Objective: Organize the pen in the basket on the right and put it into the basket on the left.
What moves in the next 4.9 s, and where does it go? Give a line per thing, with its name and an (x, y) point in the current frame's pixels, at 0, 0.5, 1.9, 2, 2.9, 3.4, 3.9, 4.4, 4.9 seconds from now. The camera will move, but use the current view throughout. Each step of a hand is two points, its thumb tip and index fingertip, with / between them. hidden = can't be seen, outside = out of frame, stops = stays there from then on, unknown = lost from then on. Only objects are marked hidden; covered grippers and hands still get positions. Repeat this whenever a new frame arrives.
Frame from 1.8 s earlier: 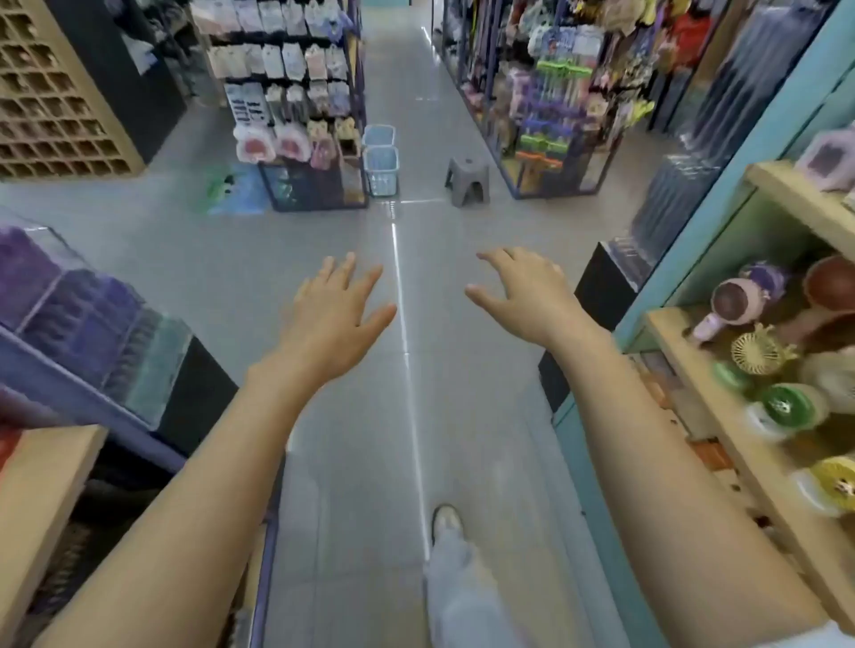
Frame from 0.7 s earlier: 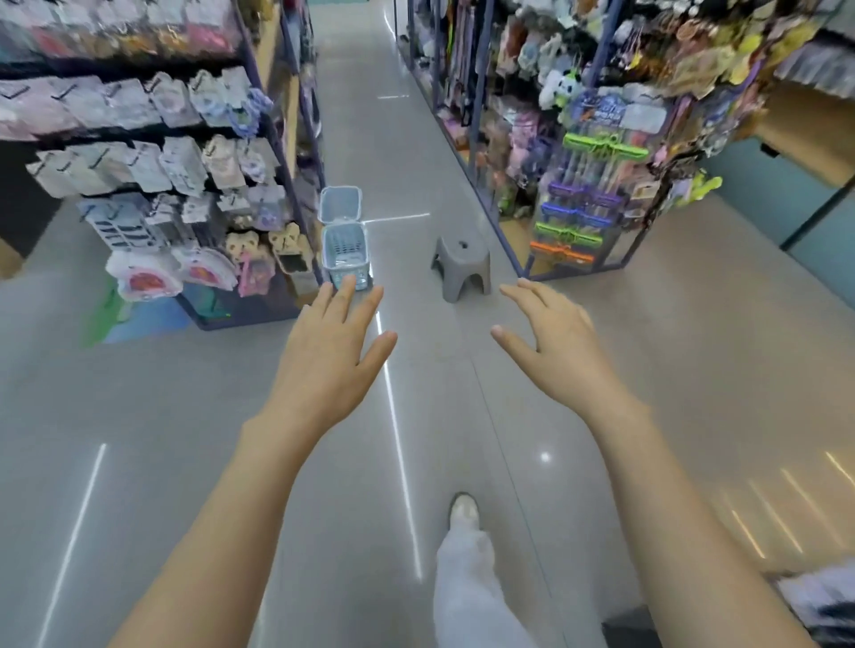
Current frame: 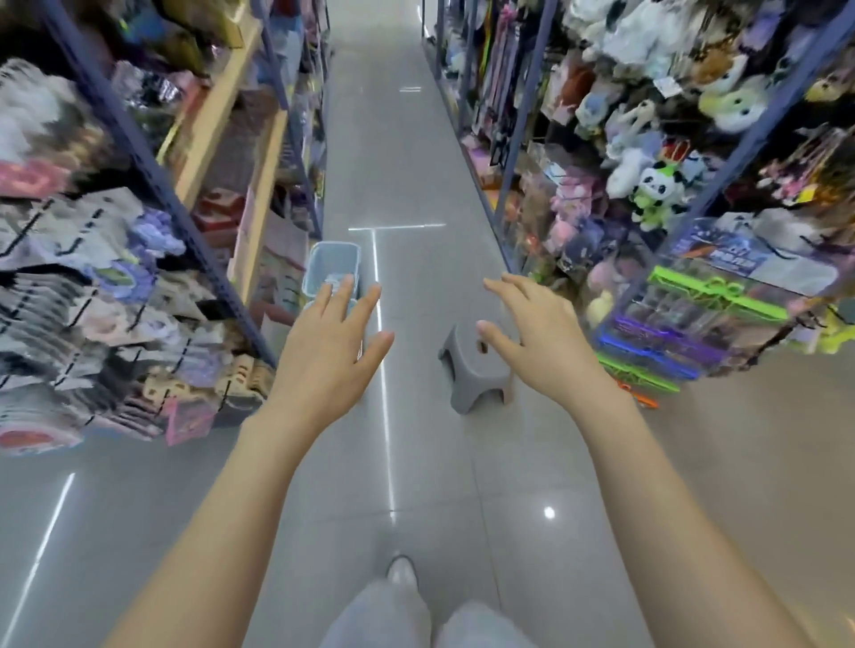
small bunch of white pens: hidden hidden hidden hidden hidden (339, 284) (336, 286) (339, 281) (331, 259)
left hand: (386, 327)/(370, 280) (400, 140)/(389, 122) (307, 122)/(291, 137) (310, 146)/(297, 157) (321, 281)/(306, 284) (321, 288)/(307, 284) stops
right hand: (482, 319)/(488, 278) (450, 137)/(454, 120) (311, 115)/(301, 117) (310, 135)/(300, 136) (326, 278)/(317, 277) (335, 289)/(326, 280) (338, 294)/(324, 286) (337, 287)/(332, 287) (329, 263)/(325, 265)

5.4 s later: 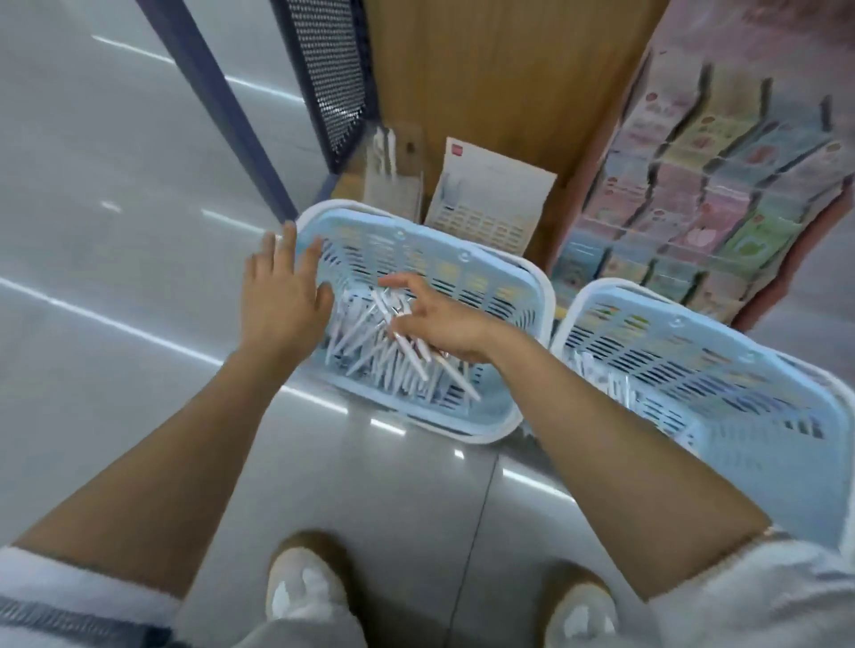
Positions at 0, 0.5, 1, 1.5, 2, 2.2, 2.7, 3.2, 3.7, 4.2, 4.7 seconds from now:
small bunch of white pens: (417, 347) (420, 349) (441, 345) hidden hidden hidden hidden hidden hidden hidden hidden
flat white lead refill cases: hidden hidden hidden (335, 324) (335, 324) (335, 324) (329, 321) (320, 324) (318, 312) (555, 280) (629, 434)
left hand: (324, 284)/(309, 246) (371, 302)/(382, 284) (391, 338)/(397, 316) (313, 290)/(330, 248) (301, 282)/(311, 240) (305, 277)/(312, 238) (306, 284)/(312, 237) (309, 285)/(313, 239) (311, 288)/(315, 237) (472, 285)/(486, 252) (577, 390)/(589, 339)
right hand: (392, 326)/(381, 288) (429, 327)/(429, 316) (456, 344)/(467, 334) (358, 344)/(347, 324) (372, 338)/(373, 321) (352, 338)/(384, 291) (340, 348)/(372, 303) (334, 340)/(357, 321) (341, 313)/(355, 316) (566, 258)/(571, 270) (604, 417)/(626, 404)

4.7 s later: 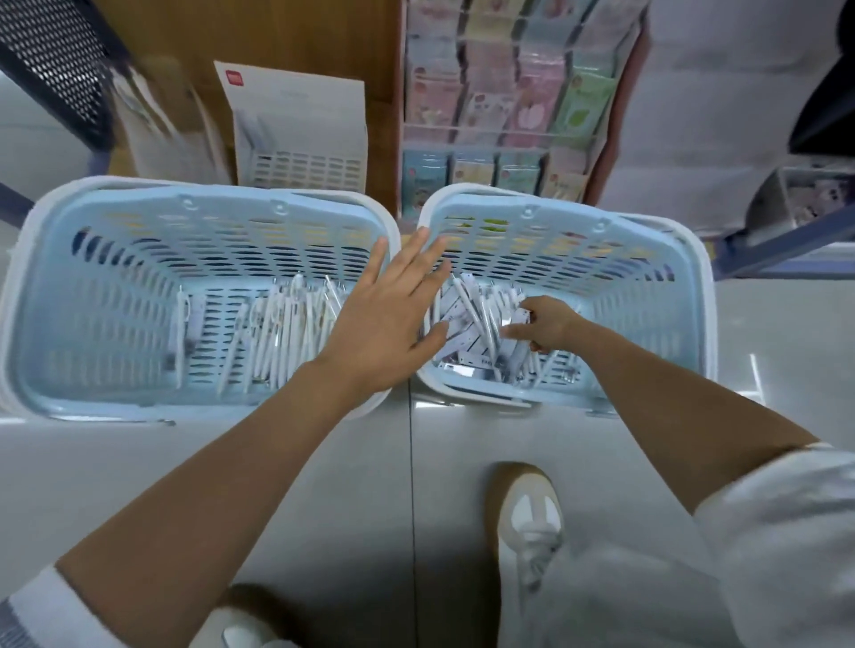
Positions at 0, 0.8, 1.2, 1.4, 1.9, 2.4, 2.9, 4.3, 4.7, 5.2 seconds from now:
pair of white pens: hidden (438, 318) (438, 318) (440, 319) (467, 308) (538, 310) (535, 324) (307, 332) (301, 337) hidden
left hand: (447, 317)/(447, 258) (449, 287)/(451, 247) (441, 284)/(451, 247) (433, 279)/(449, 243) (456, 263)/(457, 225) (481, 247)/(482, 193) (479, 242)/(482, 196) (97, 298)/(83, 250) (61, 291)/(78, 254) (59, 297)/(69, 251)
right hand: (497, 330)/(515, 310) (447, 343)/(452, 278) (449, 326)/(452, 284) (424, 309)/(444, 279) (451, 288)/(454, 299) (521, 299)/(533, 297) (503, 318)/(532, 321) (280, 303)/(313, 302) (269, 294)/(292, 271) (210, 337)/(218, 327)

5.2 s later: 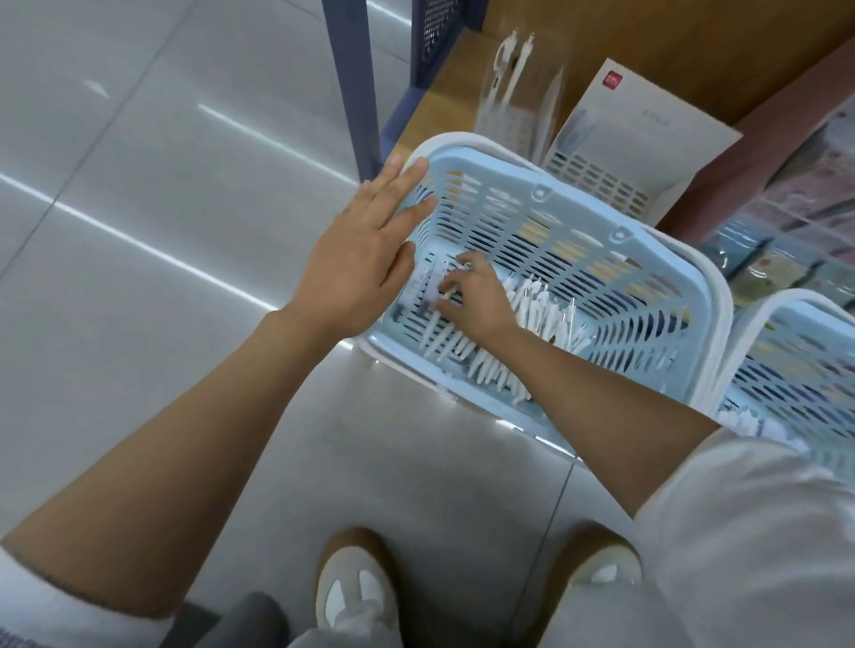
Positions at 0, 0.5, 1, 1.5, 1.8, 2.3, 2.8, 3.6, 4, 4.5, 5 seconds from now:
flat white lead refill cases: (427, 287) (427, 287) (413, 305) (458, 279) (646, 280) (763, 347) (678, 387) hidden hidden hidden hidden
left hand: (412, 238)/(431, 198) (409, 236)/(430, 195) (408, 235)/(433, 197) (411, 244)/(427, 204) (554, 286)/(563, 278) (593, 371)/(607, 342) (677, 378)/(698, 314) (533, 375)/(557, 365) (517, 373)/(545, 366) (517, 352)/(538, 339) (528, 356)/(552, 327)
right hand: (436, 302)/(443, 294) (417, 306)/(432, 265) (401, 291)/(418, 283) (451, 267)/(457, 259) (652, 253)/(640, 243) (773, 317)/(753, 313) (680, 381)/(677, 370) (660, 310)/(686, 277) (660, 308)/(693, 274) (667, 307)/(693, 276) (661, 310)/(689, 281)

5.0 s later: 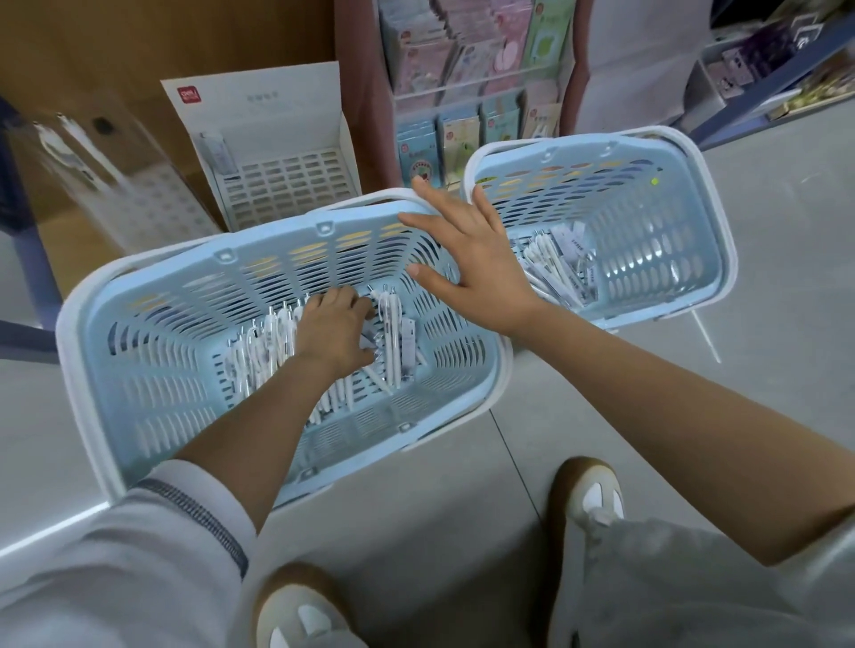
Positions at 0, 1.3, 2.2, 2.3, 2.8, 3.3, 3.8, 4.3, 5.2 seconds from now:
flat white lead refill cases: (407, 345) (401, 343) (406, 270) (464, 216) (501, 298) (495, 297) (495, 297) hidden hidden
large bunch of white pens: hidden hidden hidden (546, 280) (546, 280) (546, 280) (546, 280) (553, 285) (568, 261)
left hand: (376, 349)/(370, 309) (406, 354)/(402, 302) (427, 269)/(421, 275) (482, 223)/(482, 226) (524, 283)/(511, 277) (553, 188)/(558, 184) (511, 190)/(510, 134) (508, 192)/(513, 133) (542, 175)/(540, 131)
right hand: (408, 256)/(407, 214) (411, 254)/(408, 222) (468, 199)/(452, 171) (521, 187)/(507, 154) (599, 208)/(609, 160) (590, 200)/(582, 182) (513, 251)/(514, 251) (515, 267)/(530, 267) (557, 218)/(560, 233)

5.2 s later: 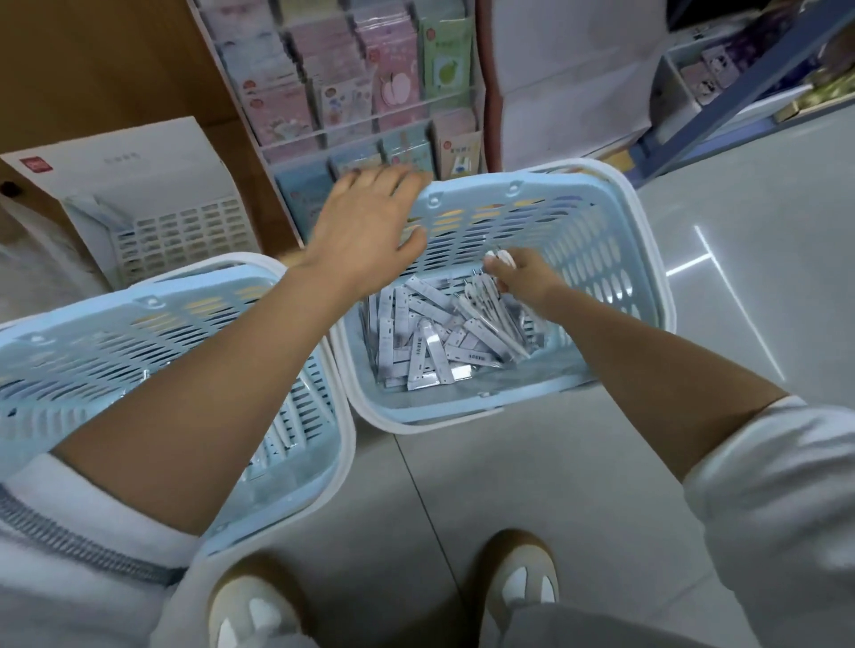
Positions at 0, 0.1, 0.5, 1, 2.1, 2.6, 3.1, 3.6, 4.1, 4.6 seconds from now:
large bunch of white pens: (502, 305) (503, 305) (503, 314) (491, 316) (494, 320) (497, 321) (500, 275) (187, 353) (234, 407) (253, 404)
left hand: (422, 225)/(422, 174) (428, 226)/(424, 171) (426, 225)/(419, 167) (425, 223)/(420, 160) (424, 223)/(421, 161) (423, 222)/(421, 162) (394, 227)/(395, 168) (122, 330)/(102, 258) (52, 370)/(30, 294) (50, 362)/(34, 289)
right hand: (484, 258)/(489, 275) (476, 270)/(493, 284) (474, 304)/(509, 280) (459, 316)/(480, 307) (457, 312)/(479, 307) (455, 315)/(489, 302) (461, 262)/(486, 257) (132, 351)/(158, 343) (177, 396)/(227, 367) (221, 378)/(242, 344)

